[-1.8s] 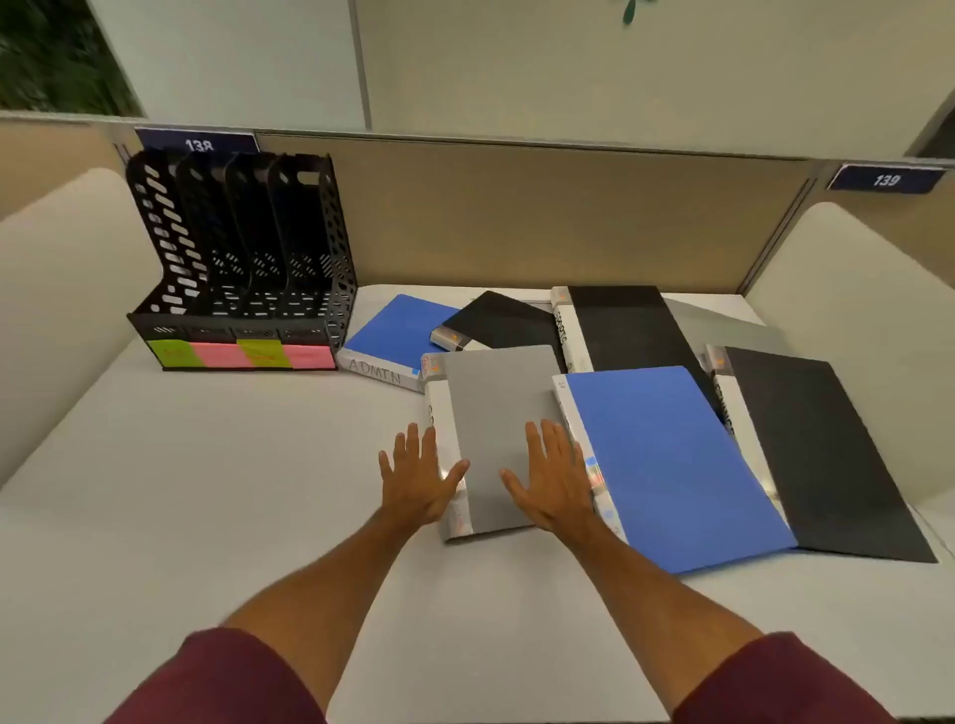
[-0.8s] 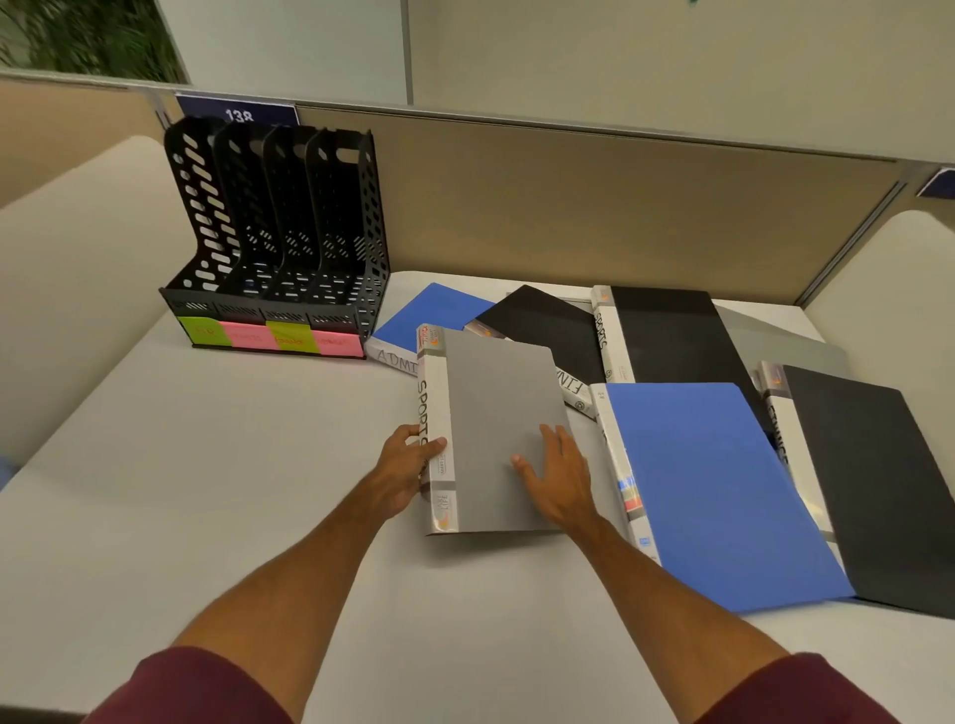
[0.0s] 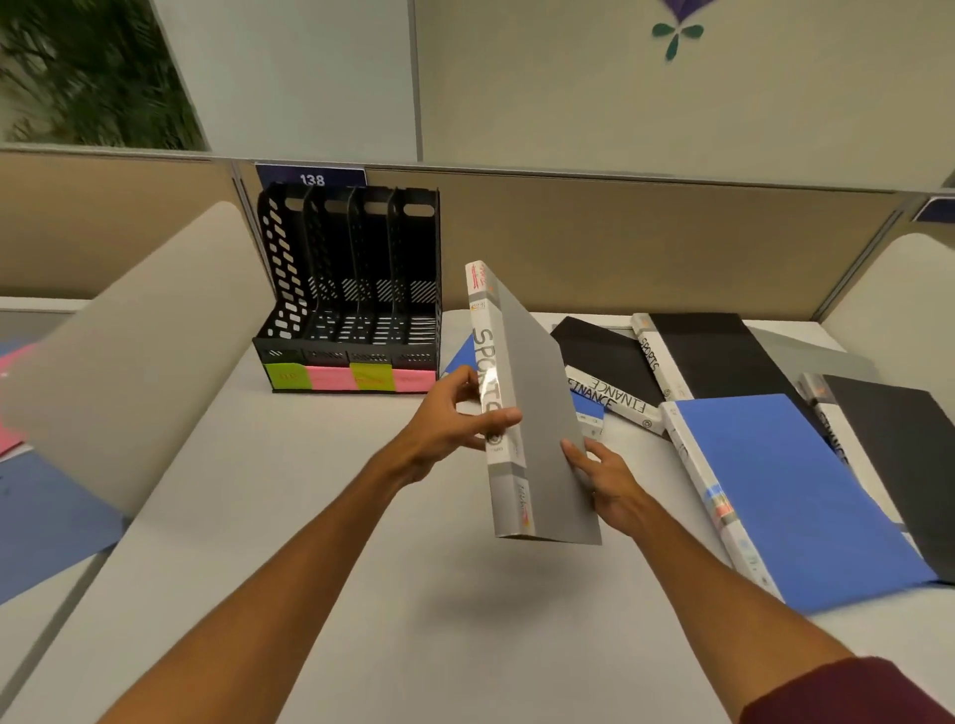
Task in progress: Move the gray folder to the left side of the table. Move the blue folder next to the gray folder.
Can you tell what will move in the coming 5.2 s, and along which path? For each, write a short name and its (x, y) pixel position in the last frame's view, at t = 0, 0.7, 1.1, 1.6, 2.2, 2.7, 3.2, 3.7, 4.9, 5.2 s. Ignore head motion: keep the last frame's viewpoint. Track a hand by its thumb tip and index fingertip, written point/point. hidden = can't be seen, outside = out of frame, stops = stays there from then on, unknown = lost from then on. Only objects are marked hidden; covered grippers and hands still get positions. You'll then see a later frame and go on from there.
light gray SPORTS folder: (533, 413) (511, 521) (484, 567) (470, 559) stops
blue HR folder: (783, 493) (783, 493) (783, 493) (783, 493) (783, 493) (783, 493) (783, 493) (780, 498) (691, 489) (675, 467)
left hand: (516, 409)/(499, 382) (434, 538)/(433, 519) (404, 605)/(406, 575) (388, 600)/(393, 571) (454, 562)/(422, 520) (560, 546)/(526, 487) (690, 507)/(640, 456) (740, 479)/(676, 480) (641, 469)/(614, 465) (664, 445)/(616, 424)
right hand: (558, 440)/(562, 444) (565, 535)/(593, 524) (546, 587)/(569, 561) (528, 589)/(552, 570) (522, 569)/(562, 539) (593, 559)/(642, 515) (737, 525)/(774, 488) (812, 488)/(841, 459) (747, 487)/(771, 471) (720, 478)/(729, 470)

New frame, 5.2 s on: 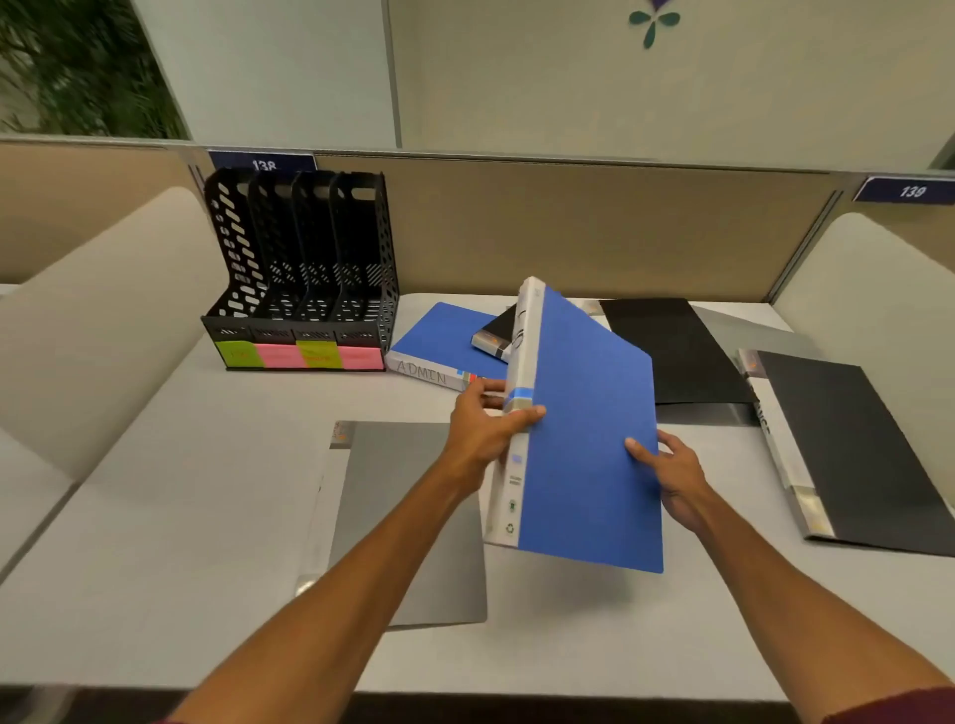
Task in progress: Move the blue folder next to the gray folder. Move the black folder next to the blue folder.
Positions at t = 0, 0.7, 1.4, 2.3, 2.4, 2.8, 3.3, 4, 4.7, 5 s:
blue HR folder: (579, 430) (594, 419) (525, 489) (317, 497) (289, 499) (238, 508) (234, 514) (208, 498) stops
left hand: (543, 401)/(508, 384) (627, 398)/(565, 364) (461, 455)/(455, 455) (191, 481)/(190, 483) (158, 484)/(157, 487) (100, 508)/(99, 501) (100, 514)/(85, 506) (223, 501)/(219, 463) (445, 475)/(422, 437) (492, 448)/(468, 407)
right hand: (623, 440)/(639, 435) (608, 433)/(607, 422) (574, 483)/(606, 476) (343, 495)/(376, 474) (310, 497)/(345, 474) (220, 511)/(274, 475) (209, 515)/(247, 497) (314, 506)/(339, 489) (490, 482)/(522, 453) (533, 461)/(567, 436)

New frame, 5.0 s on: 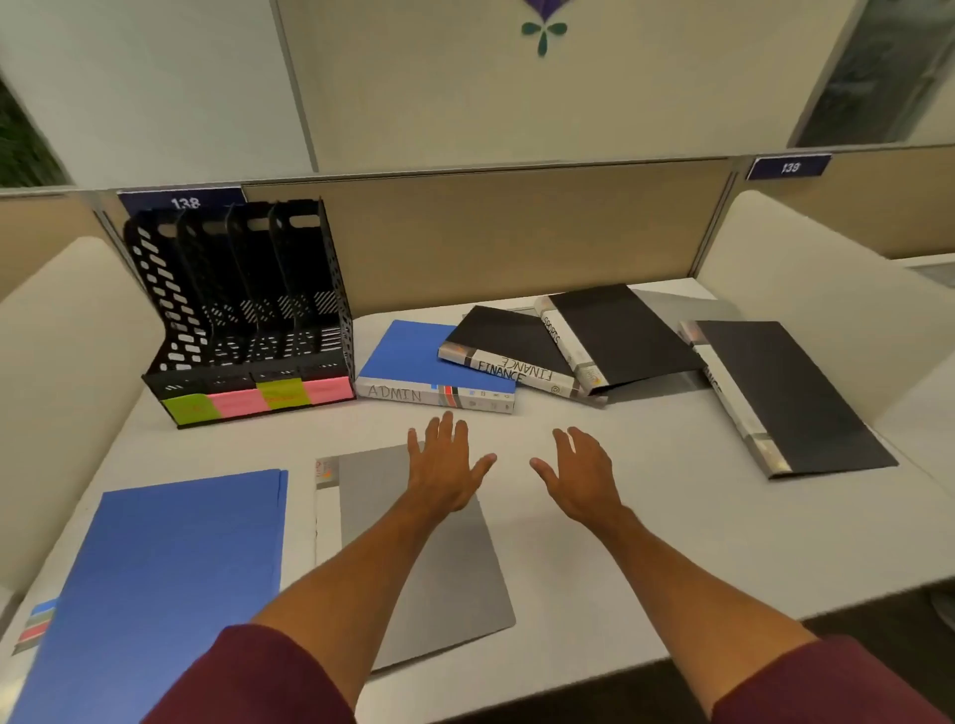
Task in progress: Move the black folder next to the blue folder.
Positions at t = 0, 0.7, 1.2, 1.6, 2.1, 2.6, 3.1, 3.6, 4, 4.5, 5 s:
black SPORTS folder: (616, 336) (616, 336) (616, 336) (612, 346) (608, 353) (599, 325) (604, 331) (558, 400) (487, 463) (421, 529) (406, 551)
left hand: (493, 453)/(459, 418) (568, 371)/(540, 347) (592, 340)/(561, 335) (583, 335)/(558, 342) (572, 330)/(565, 334) (578, 289)/(559, 286) (621, 297)/(586, 282) (518, 381)/(501, 373) (429, 459)/(415, 452) (343, 536)/(323, 523) (313, 564)/(297, 550)
right hand: (533, 458)/(558, 428) (619, 384)/(641, 365) (651, 340)/(664, 328) (643, 339)/(664, 325) (640, 337)/(660, 341) (632, 325)/(647, 333) (630, 339)/(624, 357) (604, 392)/(623, 389) (535, 454)/(556, 440) (464, 524)/(496, 504) (441, 554)/(478, 532)

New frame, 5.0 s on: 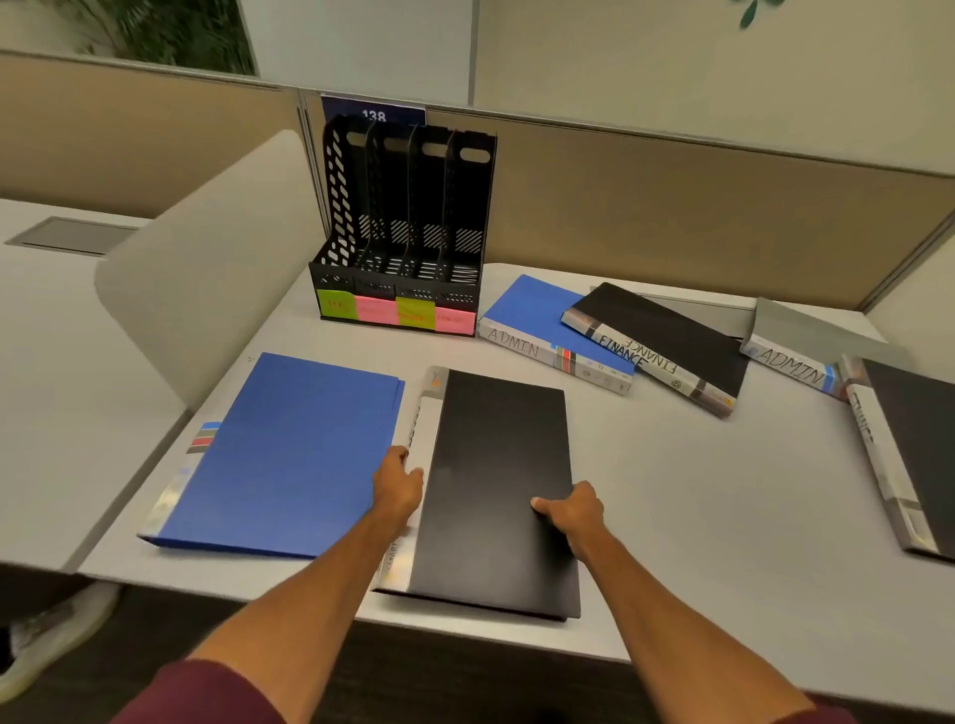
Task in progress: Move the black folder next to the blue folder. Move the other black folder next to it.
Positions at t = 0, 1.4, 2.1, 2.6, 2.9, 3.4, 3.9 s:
black SPORTS folder: (486, 490) (430, 470) stops
black folder with white spine: (910, 451) (910, 451) (910, 451) (910, 451) (910, 451) (930, 467) (923, 469)
left hand: (420, 469)/(407, 452) (594, 429)/(569, 393) (680, 396)/(645, 363) (748, 413)/(713, 379) (835, 429)/(791, 399) (908, 448)/(852, 440) (890, 444)/(868, 435)
right hand: (532, 501)/(569, 495) (661, 442)/(676, 424) (726, 413)/(739, 406) (821, 431)/(837, 424) (912, 450)/(928, 442) outside outside

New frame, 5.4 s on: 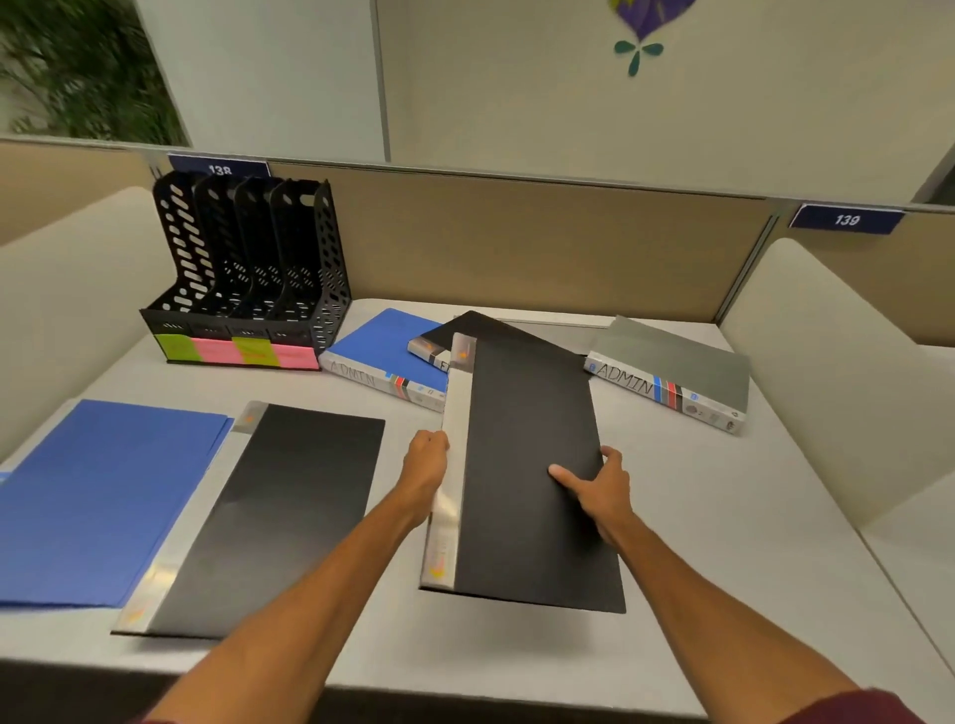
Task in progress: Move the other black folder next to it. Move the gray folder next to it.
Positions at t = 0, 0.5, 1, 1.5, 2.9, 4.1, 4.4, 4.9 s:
black folder with white spine: (522, 470) (462, 532) (455, 530) (436, 517) stops
gray-green ADMIN folder: (671, 370) (671, 370) (671, 370) (671, 370) (670, 368) (669, 391) (675, 374) (673, 368)
left hand: (443, 437)/(447, 442) (391, 511)/(382, 509) (392, 509)/(379, 509) (450, 474)/(427, 437) (668, 384)/(639, 368) (627, 372)/(607, 368) (637, 351)/(616, 352) (673, 345)/(638, 322)
right hand: (549, 468)/(598, 450) (503, 527)/(541, 496) (501, 533)/(519, 510) (523, 487)/(553, 465) (690, 381)/(701, 372) (687, 372)/(713, 371) (699, 367)/(723, 368) (705, 381)/(706, 395)

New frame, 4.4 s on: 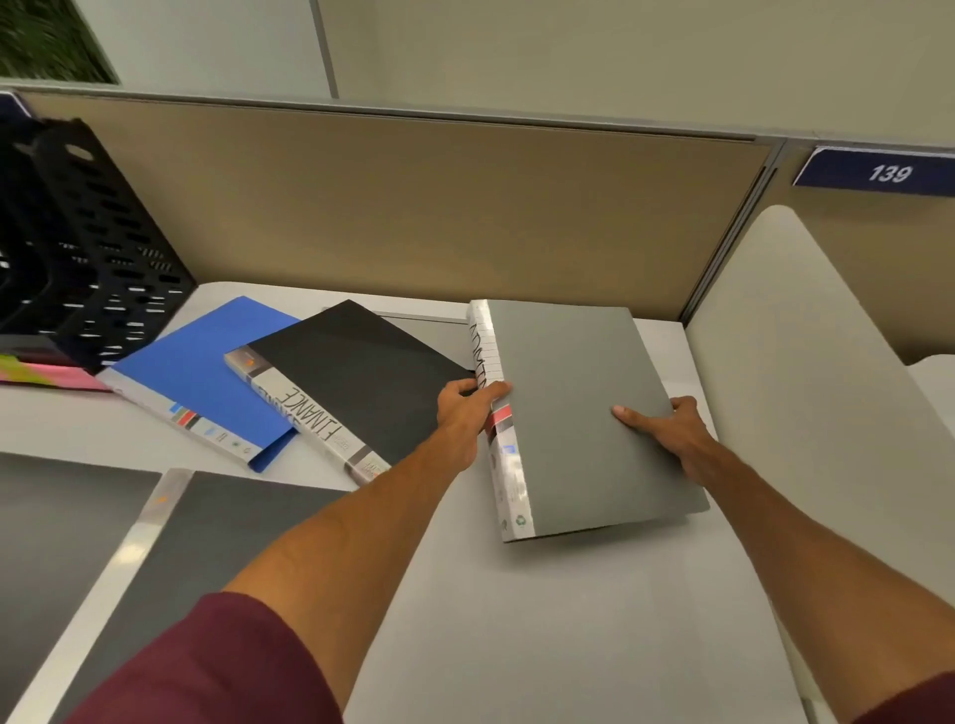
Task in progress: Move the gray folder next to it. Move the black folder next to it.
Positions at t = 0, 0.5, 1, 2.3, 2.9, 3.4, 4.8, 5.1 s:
gray-green ADMIN folder: (582, 415) (533, 428) (500, 463) (513, 613) (541, 612) stops
left hand: (511, 389)/(489, 384) (437, 461)/(426, 387) (278, 652)/(290, 483) (376, 696)/(378, 702) (309, 612)/(282, 549) (273, 517)/(241, 453) (321, 419)/(290, 417) (306, 399)/(295, 399)
right hand: (613, 410)/(659, 406) (561, 480)/(596, 472) (500, 601)/(525, 566) outside (480, 655)/(544, 617) (372, 507)/(442, 454) (392, 385)/(442, 356) (402, 378)/(445, 381)

